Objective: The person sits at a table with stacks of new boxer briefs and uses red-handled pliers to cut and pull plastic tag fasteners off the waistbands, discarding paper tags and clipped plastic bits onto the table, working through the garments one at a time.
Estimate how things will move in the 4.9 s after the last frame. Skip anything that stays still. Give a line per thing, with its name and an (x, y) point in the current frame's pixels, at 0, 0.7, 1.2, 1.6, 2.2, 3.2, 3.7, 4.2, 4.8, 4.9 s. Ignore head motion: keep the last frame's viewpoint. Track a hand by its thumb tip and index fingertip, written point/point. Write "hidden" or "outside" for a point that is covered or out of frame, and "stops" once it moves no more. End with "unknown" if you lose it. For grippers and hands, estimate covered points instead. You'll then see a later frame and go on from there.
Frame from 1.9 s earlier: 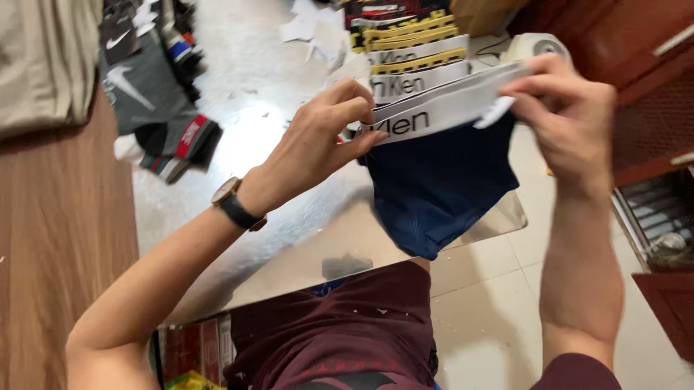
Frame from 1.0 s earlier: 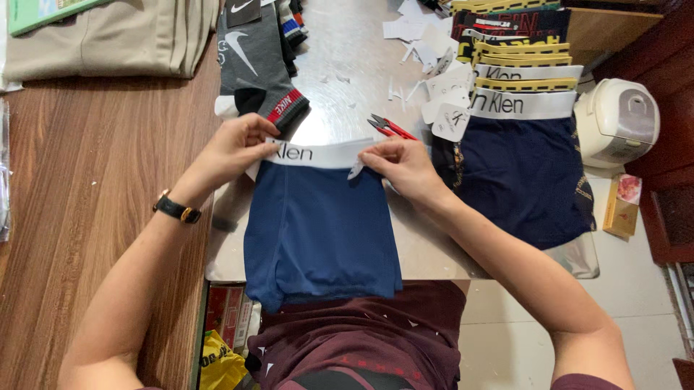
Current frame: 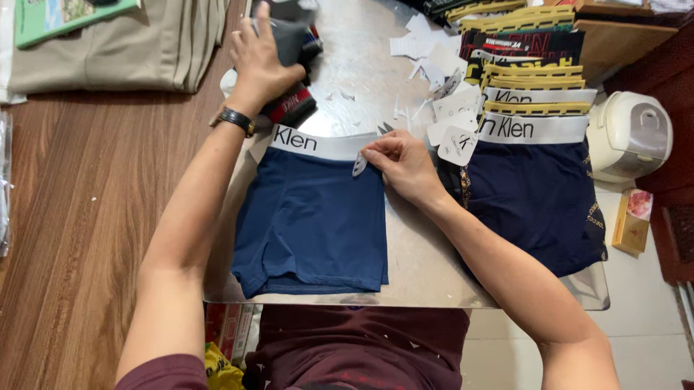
blue boxer briefs with white waistband: (314, 211) (310, 239) (312, 238) (312, 237) (312, 238) (96, 205) (100, 184) (175, 225) stops
navy boxer briefs with white waistband: (531, 193) (531, 193) (531, 193) (531, 193) (531, 193) (531, 193) (531, 193) (531, 193) (518, 218) (517, 219)
small notched white paper tag: (359, 165) (385, 139) (378, 154) (370, 161) (370, 158) (175, 127) (172, 124) stops
bunch of gray Nike socks: (276, 65) (270, 78) stops
left hand: (302, 67)/outside (349, 198)/(341, 148) (345, 181)/(336, 157) (344, 171)/(335, 159) (344, 171)/(342, 152) outside/(4, 144) (77, 119)/(48, 102) (419, 190)/(422, 169) (493, 156)/(502, 125) (491, 158)/(500, 133)
right hand: (366, 154)/(363, 152) (399, 139)/(391, 132) (388, 155)/(383, 153) (374, 158)/(370, 158) (361, 172)/(367, 138) (143, 137)/(145, 115) (128, 155)/(132, 128) outside (576, 153)/(592, 144) (574, 154)/(591, 140)

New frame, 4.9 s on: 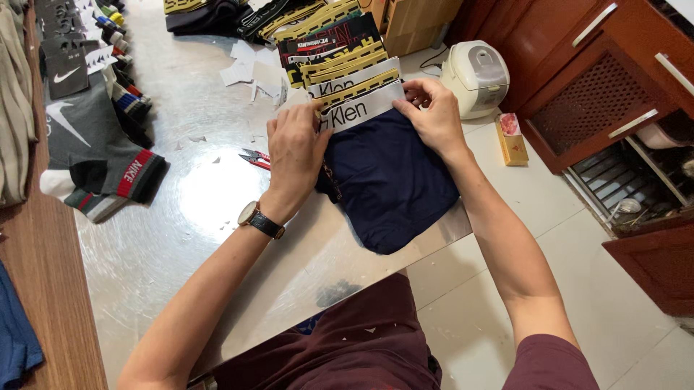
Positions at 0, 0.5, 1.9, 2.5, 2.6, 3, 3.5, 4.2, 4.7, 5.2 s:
navy boxer briefs with white waistband: (385, 171) (391, 164) (207, 263) stops
small plain white paper slip: hidden hidden hidden (227, 100) (237, 123) (236, 175) (235, 184) (231, 185) (233, 189) (232, 194)
left hand: (329, 131)/(322, 108) (330, 146)/(329, 136) (241, 83)/(237, 75) (226, 105)/(227, 97) (235, 128)/(235, 120) (237, 185)/(239, 175) (219, 187)/(224, 186) (219, 193)/(225, 178) (224, 193)/(230, 187) (223, 196)/(229, 191)
right hand: (397, 103)/(403, 88) (414, 101)/(422, 89) (522, 273)/(458, 327) (297, 133)/(283, 146) (274, 141)/(269, 129) (242, 164)/(243, 165) (243, 177)/(246, 180) (238, 177)/(233, 177) (237, 183)/(234, 183) (235, 188)/(233, 188)

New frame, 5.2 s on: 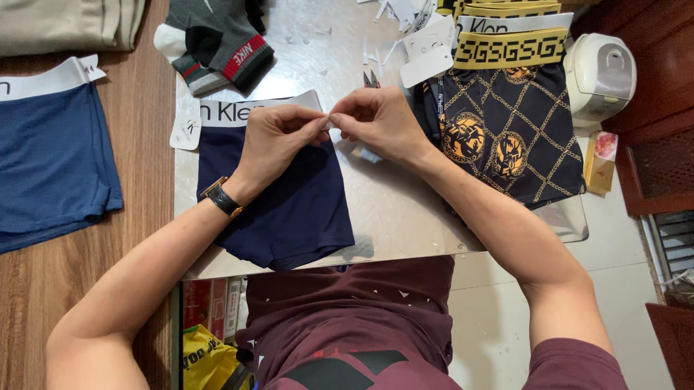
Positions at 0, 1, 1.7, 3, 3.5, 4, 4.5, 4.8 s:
red-handled snips: (372, 81) hidden (355, 66) stops
small plain white paper slip: (329, 122) (315, 105) (310, 59) (323, 33) (328, 38) (328, 40) (334, 47) (333, 48)
left hand: (319, 122)/(326, 118) (310, 102)/(319, 111) (309, 68)/(315, 62) (325, 52)/(317, 28) (330, 57)/(322, 32) (331, 58)/(325, 36) (336, 64)/(332, 45) (325, 53)/(333, 47)
right hand: (336, 118)/(332, 116) (334, 132)/(343, 105) (358, 83)/(350, 77) (349, 85)/(336, 87) (349, 84)/(339, 88) stops

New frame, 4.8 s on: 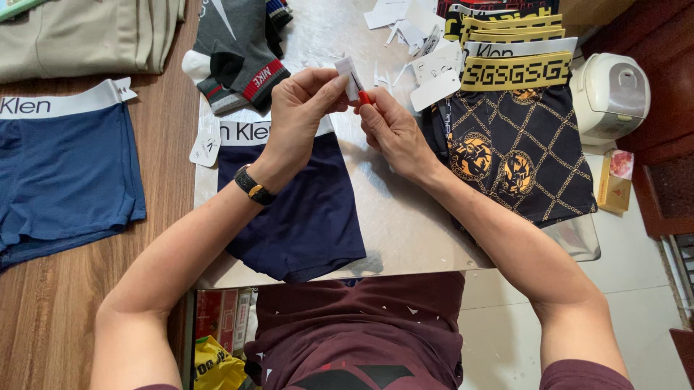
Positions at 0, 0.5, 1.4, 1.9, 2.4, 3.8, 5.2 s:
red-handled snips: (363, 95) (364, 97) (365, 96) (364, 96) (363, 94) (381, 130) (364, 100)
small plain white paper slip: (347, 76) (350, 84) (353, 87) (353, 88) (353, 91) (325, 66) (342, 76)
left hand: (339, 81)/(346, 75) (343, 87)/(351, 84) (348, 95)/(354, 92) (348, 96)/(354, 95) (347, 97)/(353, 96) (329, 76)/(327, 65) (345, 90)/(342, 75)
right hand: (365, 107)/(354, 112) (364, 108)/(355, 110) (367, 105)/(355, 112) (366, 107)/(354, 112) (367, 105)/(354, 111) (370, 114)/(374, 141) (367, 106)/(357, 120)

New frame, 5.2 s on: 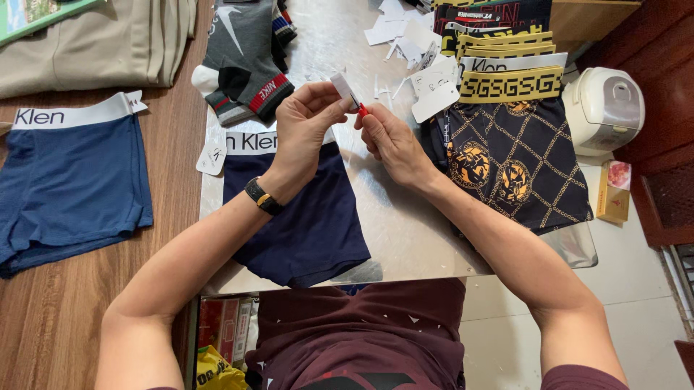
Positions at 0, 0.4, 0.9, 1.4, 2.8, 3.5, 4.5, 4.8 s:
red-handled snips: (363, 110) (363, 110) (365, 110) (366, 111) (387, 113) (364, 111) (381, 103) (363, 121)
small plain white paper slip: (343, 88) (345, 90) (348, 96) (352, 102) (337, 113) (313, 125) (349, 117) (342, 101)
left hand: (345, 101)/(343, 88) (347, 104)/(344, 91) (348, 107)/(349, 97) (346, 104)/(353, 103) (334, 112)/(338, 112) (308, 124)/(313, 123) (345, 118)/(351, 117) (338, 105)/(344, 100)
right hand: (366, 116)/(357, 130) (368, 115)/(358, 131) (369, 115)/(360, 132) (370, 114)/(359, 129) (386, 100)/(372, 120) (364, 114)/(350, 128) (390, 84)/(364, 102) (368, 115)/(351, 124)

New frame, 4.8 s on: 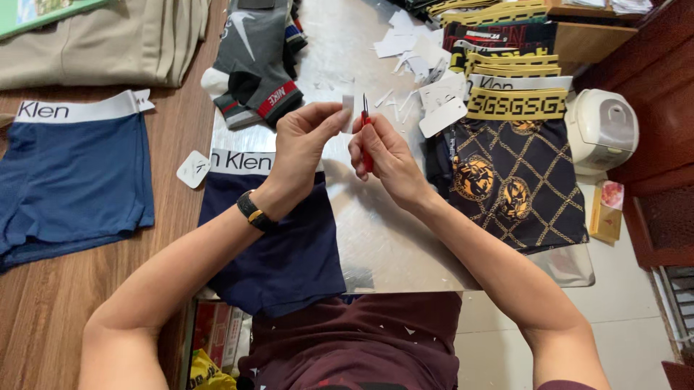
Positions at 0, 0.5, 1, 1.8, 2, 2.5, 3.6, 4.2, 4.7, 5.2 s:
red-handled snips: (367, 132) (364, 133) (364, 130) (364, 129) (364, 128) (365, 127) (398, 117) (419, 105) (385, 129) (371, 135)
small plain white paper slip: (347, 112) (354, 114) (355, 116) (354, 117) (354, 118) (353, 124) (364, 134) (362, 117) (348, 113) (344, 110)
left hand: (343, 115)/(348, 110) (347, 114)/(355, 112) (349, 116)/(357, 112) (347, 116)/(354, 114) (346, 115)/(354, 113) (349, 121)/(354, 120) (358, 141)/(358, 132) (342, 111)/(340, 103) (342, 115)/(349, 112) (338, 110)/(343, 111)
right hand: (372, 126)/(355, 134) (367, 131)/(350, 139) (365, 131)/(349, 137) (368, 129)/(354, 142) (369, 129)/(355, 143) (372, 126)/(360, 144) (379, 118)/(386, 126) (381, 115)/(407, 125) (391, 106)/(378, 133) (376, 120)/(360, 140)

